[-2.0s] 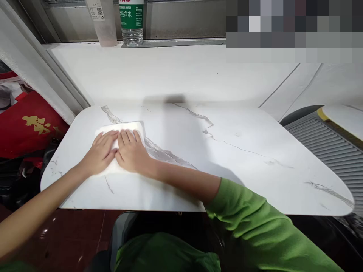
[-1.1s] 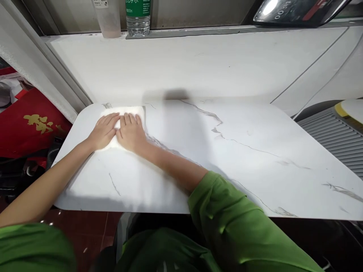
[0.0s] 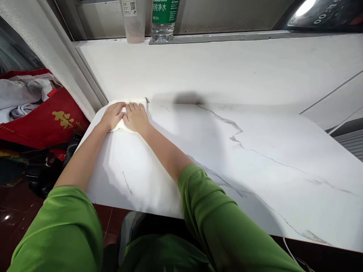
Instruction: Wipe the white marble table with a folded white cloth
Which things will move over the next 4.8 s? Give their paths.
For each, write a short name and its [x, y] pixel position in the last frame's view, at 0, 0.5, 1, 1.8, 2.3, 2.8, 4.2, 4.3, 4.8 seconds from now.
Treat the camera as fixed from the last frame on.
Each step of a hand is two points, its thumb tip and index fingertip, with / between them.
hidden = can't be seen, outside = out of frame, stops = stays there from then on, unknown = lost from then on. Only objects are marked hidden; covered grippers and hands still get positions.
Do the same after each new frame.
folded white cloth: [126, 114] [135, 138] [166, 160] [178, 124] [218, 173] [216, 121] [283, 136] [272, 123] [261, 121]
left hand: [122, 113]/[127, 106] [130, 139]/[135, 128] [166, 158]/[171, 146] [180, 122]/[181, 114] [224, 171]/[225, 155] [221, 115]/[221, 108] [293, 133]/[295, 123] [280, 121]/[281, 113] [268, 121]/[269, 111]
right hand: [126, 114]/[126, 105] [135, 142]/[134, 128] [170, 163]/[167, 145] [183, 125]/[179, 113] [226, 174]/[217, 155] [226, 116]/[216, 109] [297, 130]/[282, 119] [285, 118]/[271, 110] [271, 119]/[262, 109]

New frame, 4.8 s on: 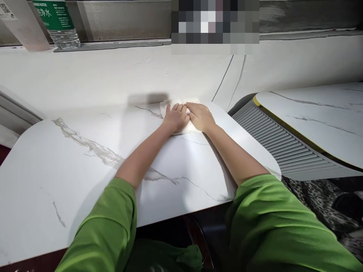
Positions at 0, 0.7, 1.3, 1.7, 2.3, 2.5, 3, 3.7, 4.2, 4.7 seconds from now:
folded white cloth: [184, 116] [174, 165] [156, 119] [157, 121] [144, 188] [139, 183] [126, 122] [121, 176] [95, 168] [102, 128]
left hand: [185, 115]/[186, 107] [177, 167]/[178, 150] [158, 115]/[159, 108] [158, 120]/[159, 111] [146, 189]/[147, 167] [138, 184]/[141, 163] [124, 120]/[128, 112] [117, 177]/[123, 160] [90, 168]/[98, 155] [98, 125]/[104, 118]
right hand: [189, 114]/[183, 107] [182, 163]/[174, 147] [163, 114]/[157, 110] [163, 118]/[158, 111] [150, 186]/[145, 165] [142, 177]/[138, 158] [130, 118]/[126, 114] [122, 174]/[122, 154] [96, 169]/[95, 152] [102, 125]/[102, 118]

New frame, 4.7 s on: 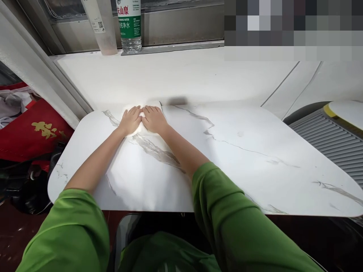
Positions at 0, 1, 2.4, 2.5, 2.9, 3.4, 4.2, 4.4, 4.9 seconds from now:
folded white cloth: [142, 119] [90, 172] [129, 161] [140, 168] [156, 127] [159, 119] [190, 154] [187, 130] [182, 116]
left hand: [140, 117]/[144, 111] [90, 169]/[97, 154] [130, 163]/[133, 149] [140, 168]/[143, 154] [159, 126]/[161, 120] [159, 118]/[161, 111] [195, 152]/[195, 140] [189, 129]/[189, 121] [185, 114]/[186, 108]
right hand: [144, 117]/[142, 111] [89, 172]/[94, 152] [130, 163]/[130, 147] [141, 169]/[139, 151] [160, 126]/[157, 118] [164, 117]/[159, 112] [199, 149]/[188, 136] [193, 127]/[184, 119] [190, 114]/[182, 107]

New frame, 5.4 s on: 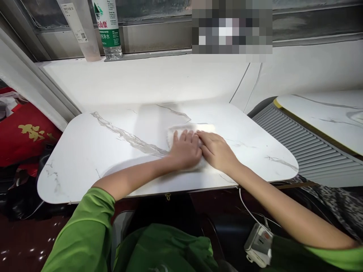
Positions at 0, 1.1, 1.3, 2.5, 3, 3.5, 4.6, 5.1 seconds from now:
folded white cloth: [195, 146] [194, 112] [195, 112] [230, 131] [222, 120] [216, 113] [211, 108] [208, 114]
left hand: [199, 146]/[196, 135] [197, 110]/[199, 106] [196, 111]/[197, 106] [235, 128]/[231, 120] [226, 117]/[225, 111] [220, 111]/[220, 106] [213, 104]/[215, 101] [210, 111]/[211, 106]
right hand: [200, 143]/[192, 134] [200, 109]/[192, 108] [200, 111]/[193, 108] [237, 128]/[226, 119] [229, 117]/[220, 111] [222, 110]/[216, 103] [215, 103]/[210, 98] [216, 109]/[211, 103]

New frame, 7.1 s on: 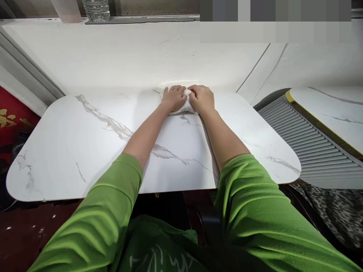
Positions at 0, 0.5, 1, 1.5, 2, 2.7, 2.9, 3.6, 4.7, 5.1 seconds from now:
folded white cloth: [181, 99] [182, 109] [170, 151] [161, 114] [159, 100] [158, 99] [158, 111] [143, 146] [139, 103] [135, 128]
left hand: [183, 96]/[186, 89] [183, 107]/[184, 99] [173, 149]/[174, 134] [162, 114]/[165, 106] [159, 98]/[162, 92] [160, 98]/[161, 91] [159, 110]/[160, 101] [144, 143]/[148, 130] [137, 101]/[141, 95] [135, 126]/[139, 116]
right hand: [192, 92]/[186, 89] [186, 106]/[183, 97] [176, 147]/[173, 131] [166, 113]/[162, 104] [162, 97]/[160, 89] [162, 96]/[159, 89] [160, 109]/[160, 99] [146, 144]/[145, 128] [143, 104]/[142, 94] [139, 130]/[139, 116]

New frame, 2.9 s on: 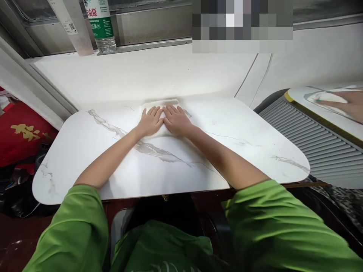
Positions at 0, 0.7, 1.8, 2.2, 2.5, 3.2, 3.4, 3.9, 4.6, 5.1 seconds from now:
folded white cloth: [161, 119] [149, 151] [143, 113] [142, 135] [130, 170] [118, 123] [121, 115] [118, 120] [97, 170] [85, 142]
left hand: [162, 118]/[162, 110] [151, 148]/[154, 137] [142, 112]/[144, 106] [141, 134]/[144, 125] [125, 168]/[132, 153] [115, 120]/[118, 114] [116, 111]/[120, 107] [115, 118]/[119, 111] [90, 168]/[97, 153] [78, 140]/[85, 133]
right hand: [163, 117]/[162, 108] [152, 149]/[151, 135] [147, 114]/[145, 105] [145, 137]/[145, 124] [128, 173]/[129, 159] [119, 121]/[118, 117] [121, 112]/[122, 110] [121, 118]/[120, 110] [94, 171]/[96, 150] [81, 143]/[85, 132]

